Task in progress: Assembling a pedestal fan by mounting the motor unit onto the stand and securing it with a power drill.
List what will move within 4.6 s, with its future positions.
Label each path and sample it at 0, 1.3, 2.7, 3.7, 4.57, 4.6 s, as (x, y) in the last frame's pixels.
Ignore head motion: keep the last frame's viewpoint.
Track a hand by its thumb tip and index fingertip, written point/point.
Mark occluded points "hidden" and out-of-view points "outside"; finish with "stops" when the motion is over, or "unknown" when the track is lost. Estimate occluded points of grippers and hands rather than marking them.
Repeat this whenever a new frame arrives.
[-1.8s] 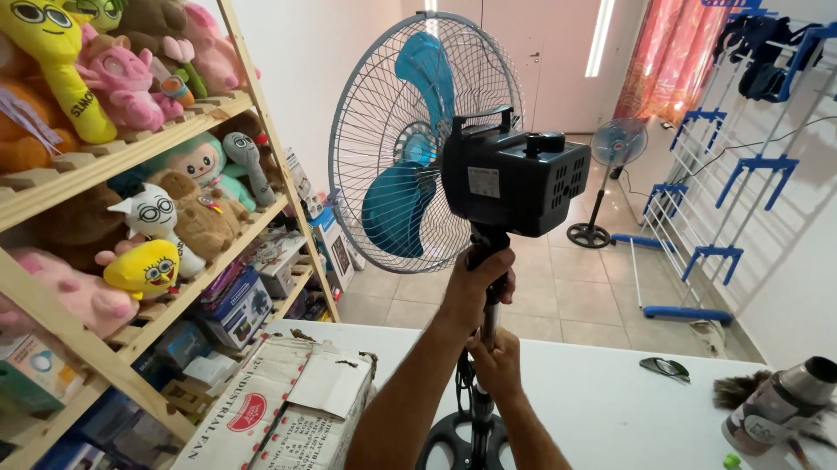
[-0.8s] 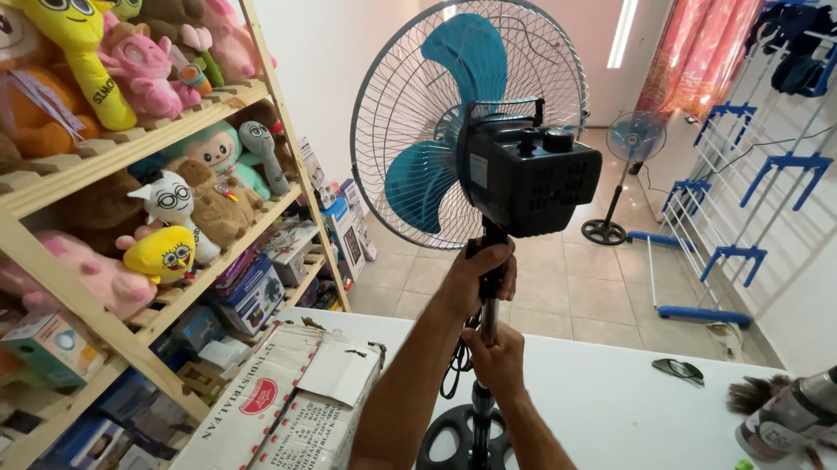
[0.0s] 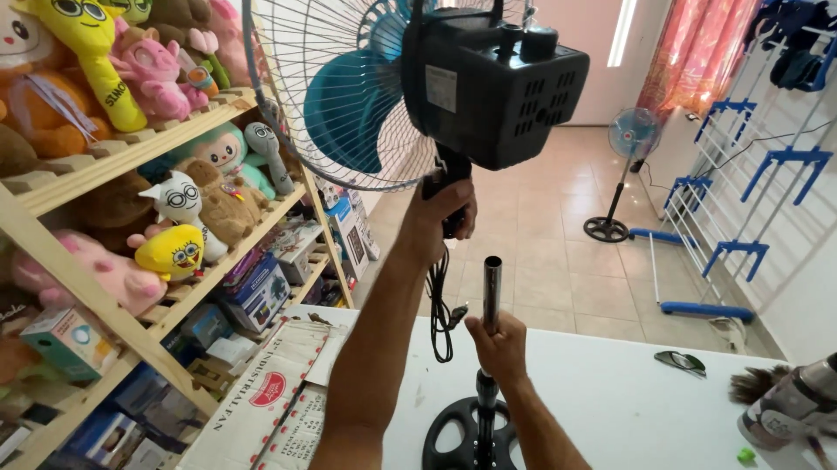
fan head with blue blades and black motor: (425, 78) (422, 314) (438, 393) stops
fan stand with chrome pole and round black base: (487, 388) (588, 391) (593, 402) stops
left hand: (473, 186)/(468, 212) (446, 381)/(441, 371) (426, 434)/(422, 433) (420, 425)/(428, 421) outside outside
right hand: (465, 315)/(491, 342) (604, 309)/(616, 343) (633, 326)/(633, 356) (636, 328)/(642, 357) (617, 343)/(618, 354) (617, 347)/(617, 356)

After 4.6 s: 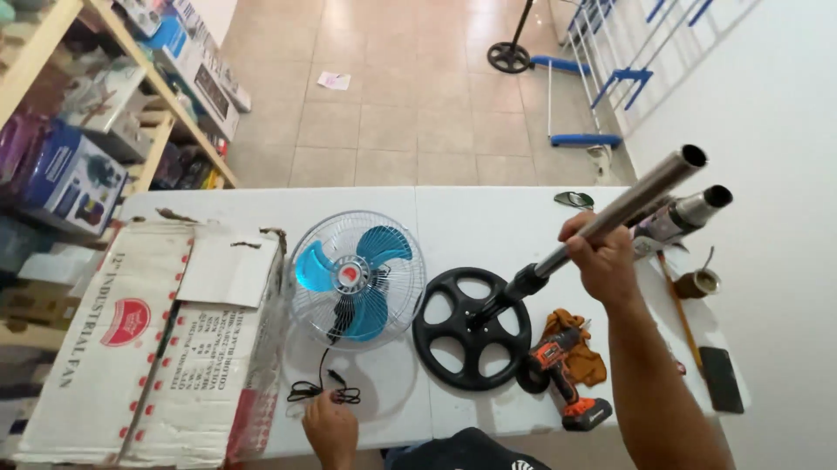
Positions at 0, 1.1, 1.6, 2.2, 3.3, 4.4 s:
left hand: (333, 405)/(334, 393) (486, 407)/(497, 399) (507, 411)/(514, 404) (526, 404)/(533, 395) (536, 288)/(533, 279) (532, 297)/(531, 293)
right hand: (571, 238)/(562, 241) (618, 317)/(607, 315) (613, 323)/(604, 318) (637, 313)/(635, 305) (522, 295)/(522, 274) (535, 302)/(534, 269)

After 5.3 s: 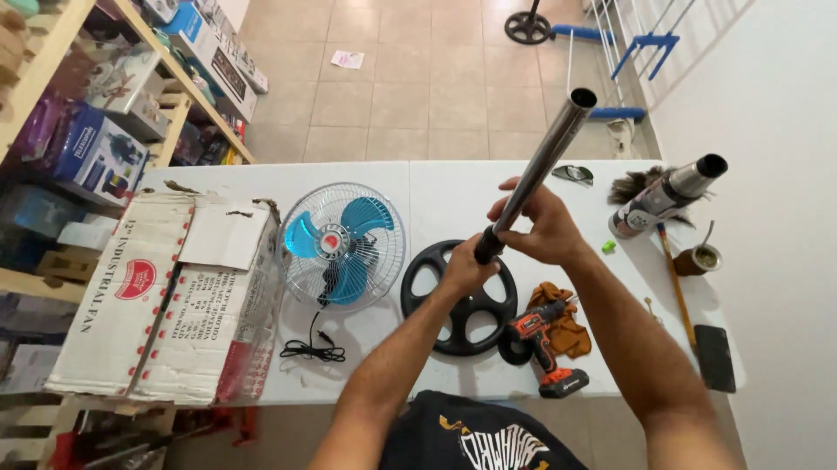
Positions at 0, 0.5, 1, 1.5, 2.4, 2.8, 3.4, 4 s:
black pole locking collar: (492, 240) (488, 242) (502, 214) (461, 242) (396, 287) (438, 266) (473, 265) (402, 301)
black conical base cover: (514, 347) (514, 347) (514, 347) (514, 347) (511, 352) (582, 240) (567, 140) (481, 269)
left hand: (498, 265)/(493, 251) (499, 262)/(500, 230) (525, 237)/(513, 196) unknown
right hand: (498, 239)/(500, 186) (519, 261)/(501, 221) (476, 267)/(477, 254) (479, 280)/(488, 240) (512, 368)/(515, 366) (581, 259)/(592, 260) (569, 166)/(566, 98) (476, 287)/(474, 251)

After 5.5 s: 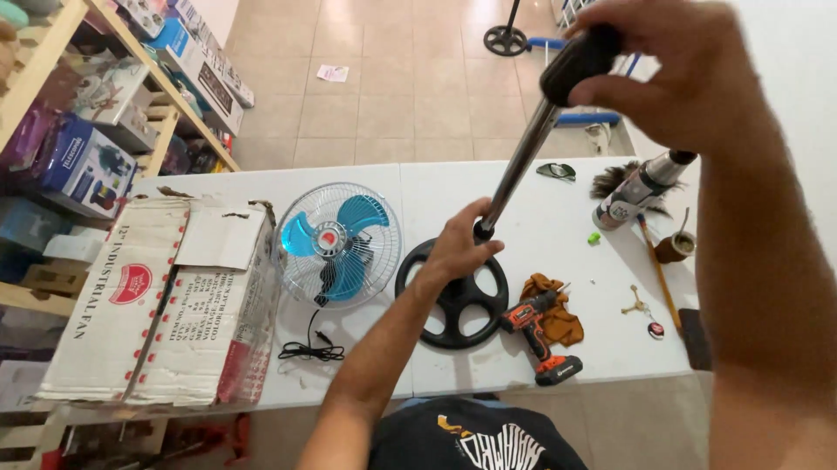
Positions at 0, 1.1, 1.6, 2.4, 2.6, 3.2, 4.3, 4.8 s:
black pole locking collar: (579, 65) (481, 228) stops
left hand: (501, 243)/(488, 199) (512, 187)/(523, 158) (511, 190)/(523, 163) (485, 249)/(479, 237) (489, 243)/(483, 234) (495, 245)/(483, 243) (491, 240)/(484, 243) (485, 244)/(483, 243)
right hand: (584, 91)/(595, 25) (467, 241)/(488, 197) (469, 242)/(485, 208) (471, 237)/(488, 205) (469, 232)/(481, 198) (468, 176)/(476, 202) (468, 245)/(481, 209) (465, 242)/(467, 212)

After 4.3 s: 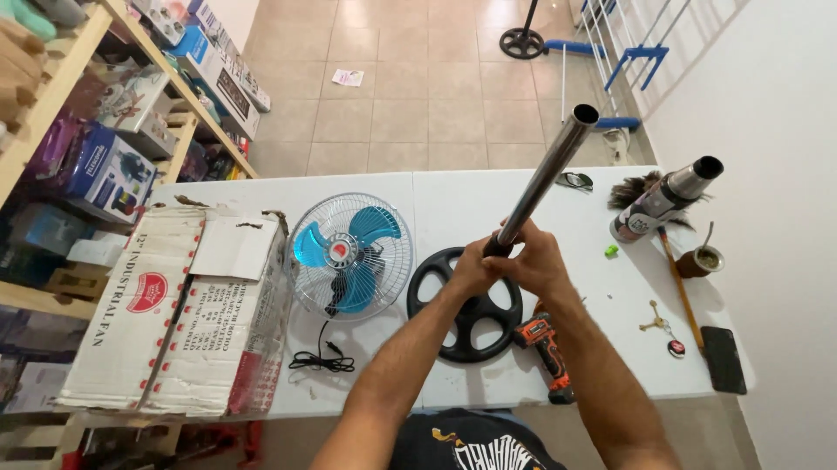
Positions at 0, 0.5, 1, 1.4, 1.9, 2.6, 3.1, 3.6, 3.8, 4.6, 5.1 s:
black pole locking collar: (498, 245) (498, 246) (497, 240) (498, 247) (501, 242) (505, 240) (499, 253) (489, 262) (491, 260) (498, 252) (498, 252)
left hand: (508, 260)/(501, 262) (501, 263)/(500, 261) (510, 250)/(507, 231) (500, 260)/(501, 239) (509, 260)/(506, 246) (512, 267)/(502, 265) (507, 264)/(496, 269) (501, 272)/(499, 260) (495, 277)/(495, 268) (373, 361)/(368, 353) (343, 304)/(331, 295)
right hand: (485, 264)/(499, 228) (482, 261)/(484, 231) (475, 242)/(481, 240) (475, 268)/(482, 259) (475, 247)/(481, 247) (476, 252)/(484, 246) (475, 251)/(480, 249) (475, 238)/(486, 242) (482, 226)/(491, 246) (524, 324)/(526, 317) (421, 316)/(421, 303)

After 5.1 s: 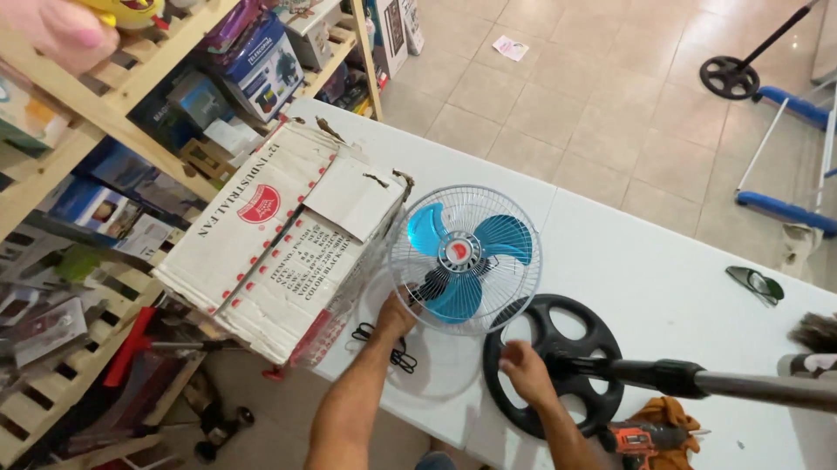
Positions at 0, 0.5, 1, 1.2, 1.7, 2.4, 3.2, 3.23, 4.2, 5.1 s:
fan head with blue blades and black motor: (463, 260) (461, 250) (488, 245) (498, 236) outside hidden hidden hidden hidden outside
left hand: (422, 300)/(413, 283) (418, 278)/(427, 277) (435, 260)/(448, 266) (431, 247)/(448, 262) (521, 269)/(501, 246) unknown
right hand: (503, 360)/(507, 343) (472, 258)/(467, 246) (505, 256)/(508, 242) (516, 256)/(530, 218) (814, 315)/outside unknown

